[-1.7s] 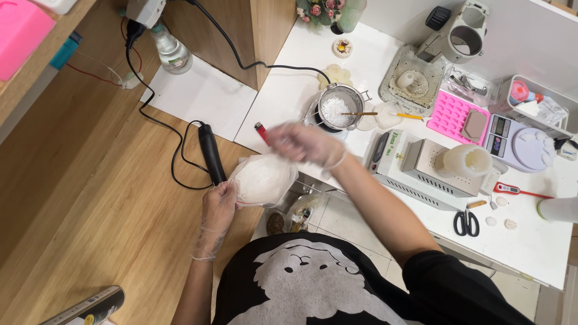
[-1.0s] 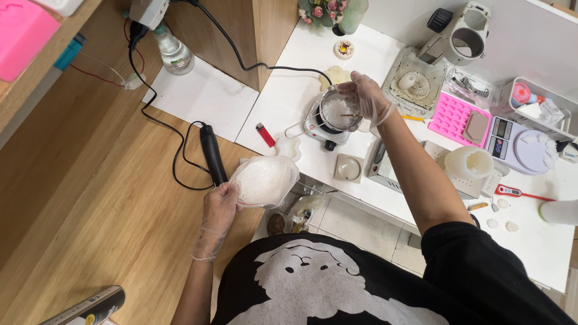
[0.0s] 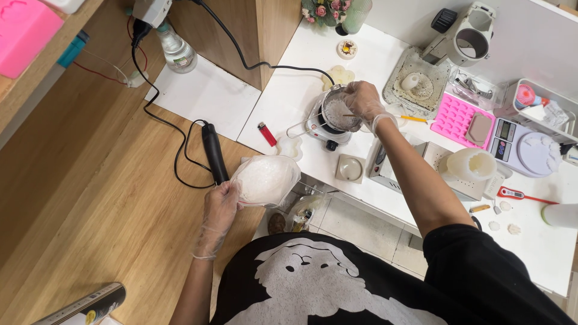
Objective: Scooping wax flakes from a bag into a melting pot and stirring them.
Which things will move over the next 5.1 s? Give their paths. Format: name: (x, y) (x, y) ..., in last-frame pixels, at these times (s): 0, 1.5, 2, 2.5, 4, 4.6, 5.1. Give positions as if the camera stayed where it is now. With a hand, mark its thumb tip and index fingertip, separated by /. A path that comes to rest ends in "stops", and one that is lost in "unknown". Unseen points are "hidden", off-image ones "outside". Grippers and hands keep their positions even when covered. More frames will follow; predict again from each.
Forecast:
right hand: (341, 97)/(345, 93) (258, 160)/(270, 168) (339, 88)/(340, 99) (349, 94)/(345, 89) (348, 169)/(350, 168) (355, 109)/(352, 105) (342, 171)/(344, 167)

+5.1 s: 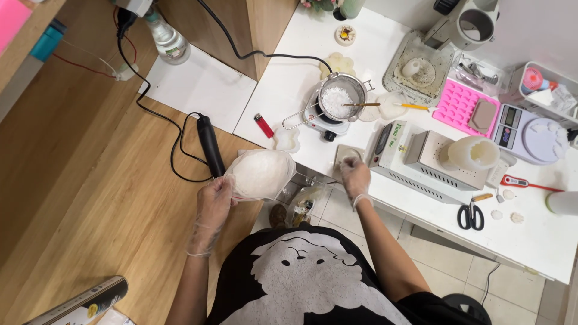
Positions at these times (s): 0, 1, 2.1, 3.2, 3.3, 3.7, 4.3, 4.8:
clear zip bag of white wax flakes: (260, 174) (261, 178) (198, 237) (198, 249) (196, 248) (193, 248) (203, 243) (204, 244)
left hand: (231, 178)/(237, 185) (229, 184)/(235, 192) (154, 265)/(159, 266) (168, 280)/(164, 275) (165, 282)/(162, 276) (157, 276)/(155, 271) (168, 268)/(166, 265) (173, 265)/(171, 265)
right hand: (343, 162)/(345, 158) (307, 159)/(314, 139) (210, 200)/(218, 192) (220, 215)/(211, 209) (220, 214)/(216, 211) (220, 214)/(216, 212) (226, 208)/(222, 208) (216, 217)/(214, 214)

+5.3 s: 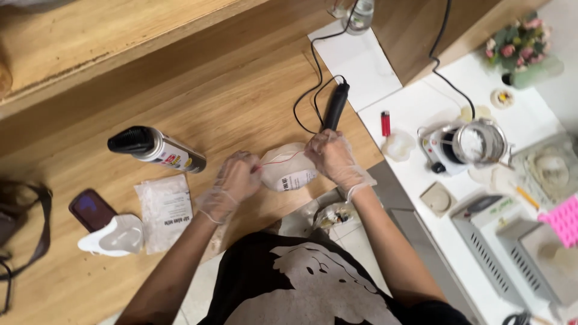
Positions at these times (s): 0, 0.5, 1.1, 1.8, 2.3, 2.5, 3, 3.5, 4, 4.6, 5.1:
clear zip bag of white wax flakes: (288, 167) (274, 166) (278, 174) (276, 181) (271, 176) (264, 179) (262, 176) (251, 179) (256, 179) (249, 176) (246, 177)
left hand: (262, 169)/(259, 166) (267, 160)/(262, 157) (273, 161)/(273, 157) (278, 162)/(276, 162) (253, 175)/(249, 173) (228, 180)/(230, 180) (250, 171)/(250, 167) (237, 174)/(232, 173) (244, 171)/(243, 168) (227, 178)/(232, 175) (209, 186)/(208, 182)
right hand: (306, 156)/(309, 152) (286, 156)/(287, 150) (280, 161)/(279, 157) (286, 165)/(290, 167) (301, 166)/(307, 164) (346, 151)/(344, 149) (269, 168)/(275, 155) (260, 166)/(260, 160) (260, 165)/(258, 161) (269, 162)/(263, 161) (288, 159)/(287, 156)

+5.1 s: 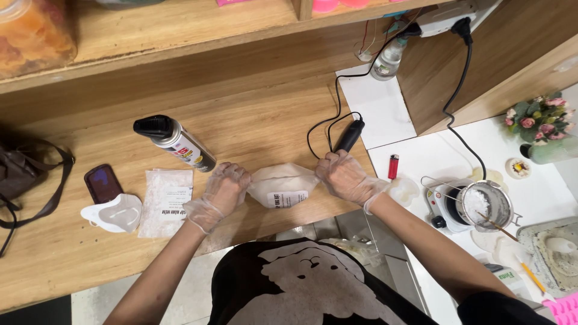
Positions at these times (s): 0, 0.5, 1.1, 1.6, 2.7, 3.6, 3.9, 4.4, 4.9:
clear zip bag of white wax flakes: (282, 185) (264, 183) (170, 164) outside outside hidden hidden hidden hidden
left hand: (246, 185)/(247, 181) (228, 180)/(220, 178) (113, 170)/(99, 172) unknown
right hand: (324, 178)/(324, 175) (345, 170)/(353, 155) (188, 153)/(198, 151) outside (27, 311)/(42, 314) (343, 250)/(341, 254) outside outside outside

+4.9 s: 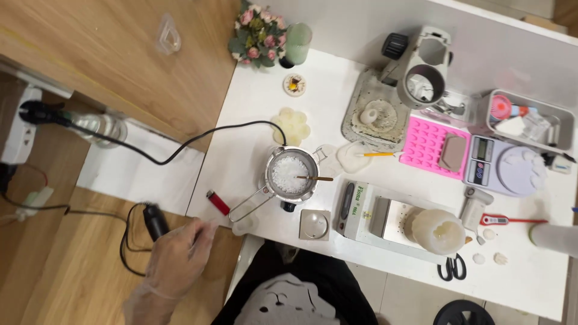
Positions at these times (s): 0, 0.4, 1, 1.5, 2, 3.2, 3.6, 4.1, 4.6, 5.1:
small gold stirring spoon: (315, 178) (315, 178) (315, 178) (315, 178) (315, 178) (277, 156) (266, 170) (275, 162) (290, 153) (289, 153)
left hand: (211, 228)/(205, 236) (210, 234)/(206, 239) (217, 259)/(213, 257) (210, 276)/(213, 288) (224, 269)/(208, 256) (221, 238)/(204, 221) stops
right hand: (393, 311)/(395, 310) (396, 301)/(396, 298) unknown

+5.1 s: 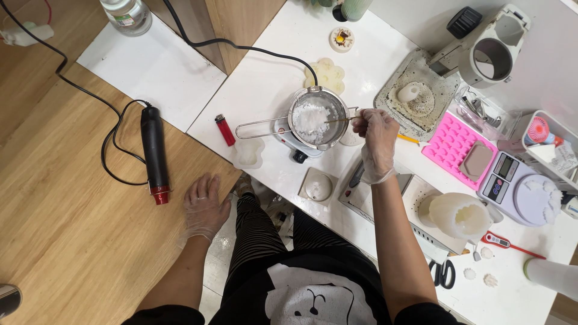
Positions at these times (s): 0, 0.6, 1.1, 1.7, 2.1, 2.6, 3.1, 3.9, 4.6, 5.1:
small gold stirring spoon: (342, 119) (332, 114) (334, 118) (346, 107) (344, 122) (331, 115) (328, 106) (323, 116) (340, 106) (341, 104)
right hand: (368, 112)/(362, 115) (365, 108)/(359, 111) (358, 111)/(352, 113) (355, 124)/(351, 117) (355, 130)/(353, 123) (342, 126)/(338, 120) (334, 113)/(331, 111) (334, 121)/(329, 120) (334, 112)/(331, 112) (330, 111)/(325, 111)

